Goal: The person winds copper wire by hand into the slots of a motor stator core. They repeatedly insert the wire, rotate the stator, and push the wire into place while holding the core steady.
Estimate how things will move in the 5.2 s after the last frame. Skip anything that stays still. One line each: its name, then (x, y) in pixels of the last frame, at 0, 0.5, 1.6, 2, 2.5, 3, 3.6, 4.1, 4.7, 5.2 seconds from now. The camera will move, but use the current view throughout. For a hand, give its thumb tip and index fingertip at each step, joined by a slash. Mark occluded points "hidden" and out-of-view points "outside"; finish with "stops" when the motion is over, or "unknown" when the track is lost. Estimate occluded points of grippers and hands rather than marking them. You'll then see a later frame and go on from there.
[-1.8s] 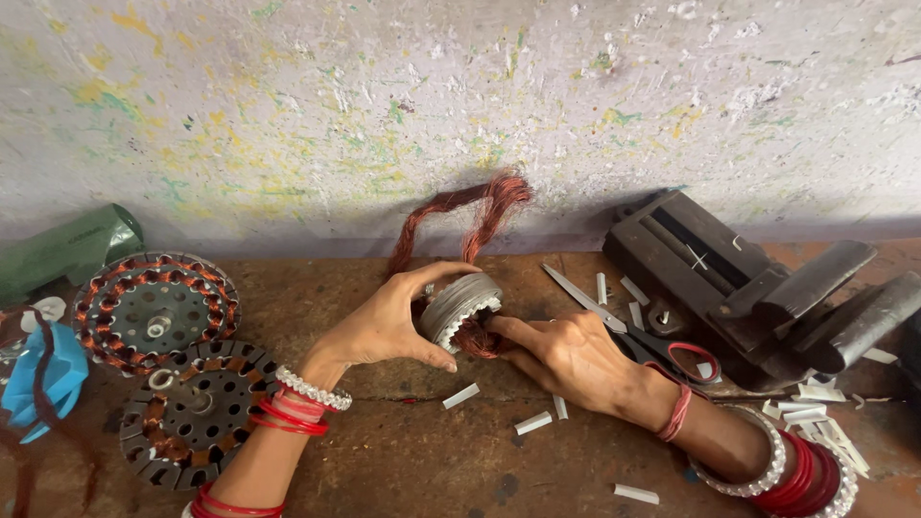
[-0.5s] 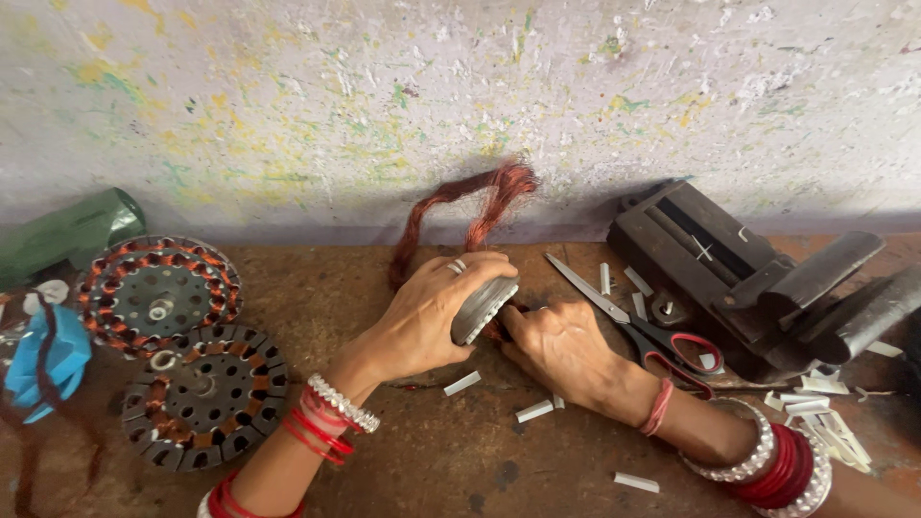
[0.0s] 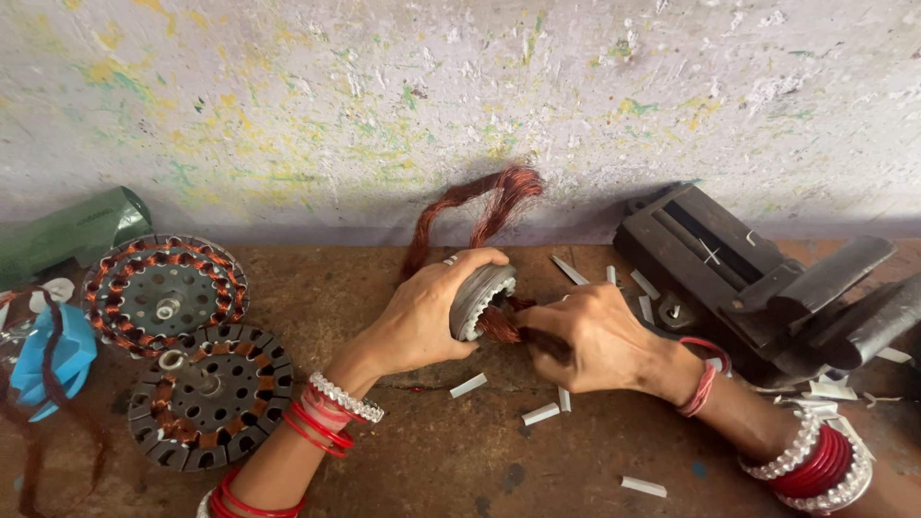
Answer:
copper wire coil: (482, 211) (481, 212) (490, 210) (485, 209) (489, 212) (489, 212) (479, 213) (433, 221) (410, 251) (410, 248)
left hand: (476, 346)/(503, 261) (472, 359)/(501, 259) (472, 346)/(511, 269) (476, 346)/(507, 266) (487, 346)/(502, 252) (481, 366)/(482, 245) (488, 379)/(485, 249) (499, 366)/(472, 268) (495, 350)/(477, 293) (505, 372)/(483, 260)
right hand: (545, 350)/(522, 322) (502, 348)/(524, 308) (549, 362)/(529, 352) (532, 362)/(523, 319) (525, 361)/(503, 336) (537, 307)/(540, 278) (535, 319)/(527, 289) (541, 314)/(540, 272) (547, 310)/(556, 310) (533, 312)/(538, 286)

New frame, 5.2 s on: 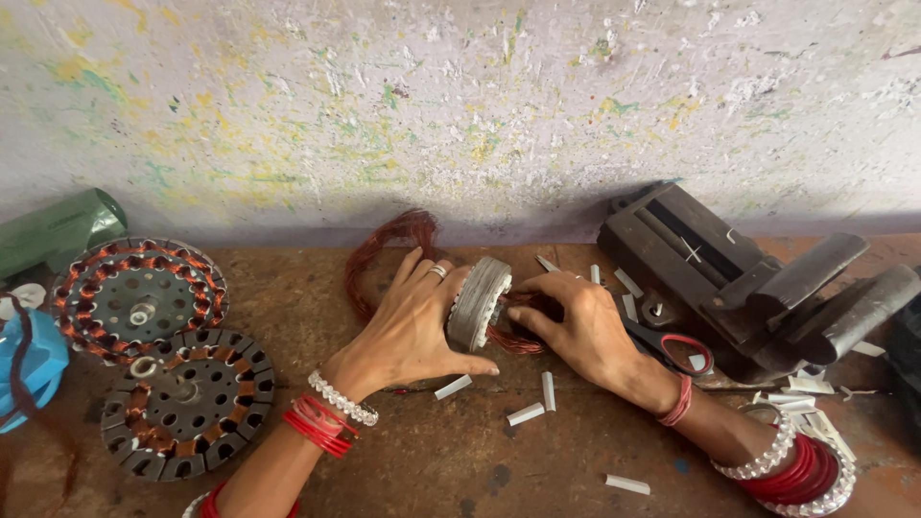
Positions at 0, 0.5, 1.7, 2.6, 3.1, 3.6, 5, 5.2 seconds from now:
copper wire coil: (394, 252) (402, 250) (400, 251) (399, 252) (389, 262) (370, 270) (371, 274) (362, 277)
left hand: (491, 375)/(469, 263) (486, 355)/(492, 266) (487, 350)/(491, 254) (492, 367)/(480, 258) (495, 371)/(475, 259) (491, 361)/(476, 252) (472, 300)/(464, 273) (469, 302)/(452, 288)
right hand: (519, 314)/(524, 289) (523, 290)/(513, 309) (528, 308)/(527, 281) (522, 307)/(528, 293) (519, 308)/(529, 290) (522, 294)/(527, 276) (535, 270)/(536, 254) (515, 325)/(536, 249)

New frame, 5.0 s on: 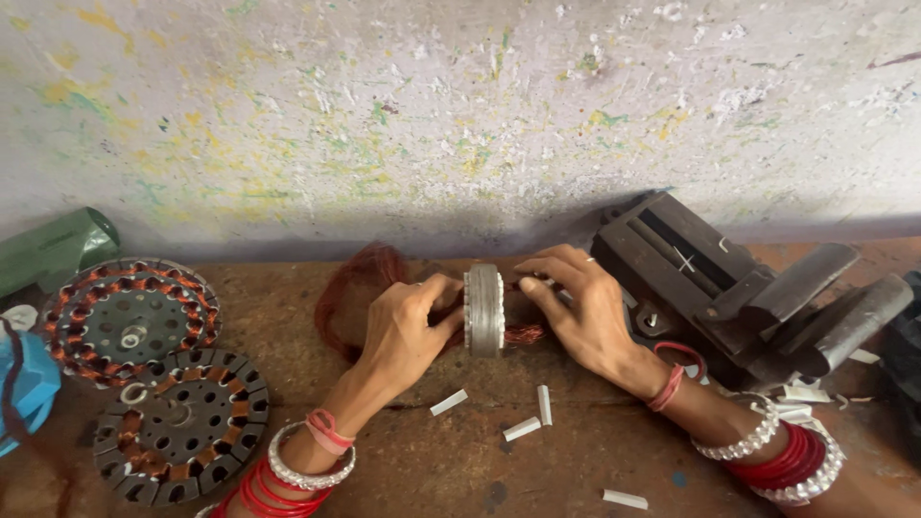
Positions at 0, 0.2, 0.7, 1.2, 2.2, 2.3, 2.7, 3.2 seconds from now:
small grey stator core: (484, 309) (483, 310) (477, 296) (473, 294) (456, 277) (453, 278) (451, 289) (447, 293)
copper wire coil: (363, 291) (353, 294) (437, 396) (434, 391) (490, 382) (506, 380) (527, 362) (534, 322)
left hand: (464, 314)/(456, 287) (461, 317)/(444, 303) (449, 322)/(431, 279) (437, 309)/(447, 268) (431, 296)/(426, 268) (439, 294)/(426, 254) (450, 321)/(433, 278) (459, 334)/(438, 290)
right hand: (526, 284)/(526, 268) (506, 340)/(524, 264) (512, 319)/(516, 269) (523, 314)/(528, 315) (554, 330)/(543, 315) (543, 320)/(522, 293) (494, 384)/(495, 356) (524, 343)/(521, 295)

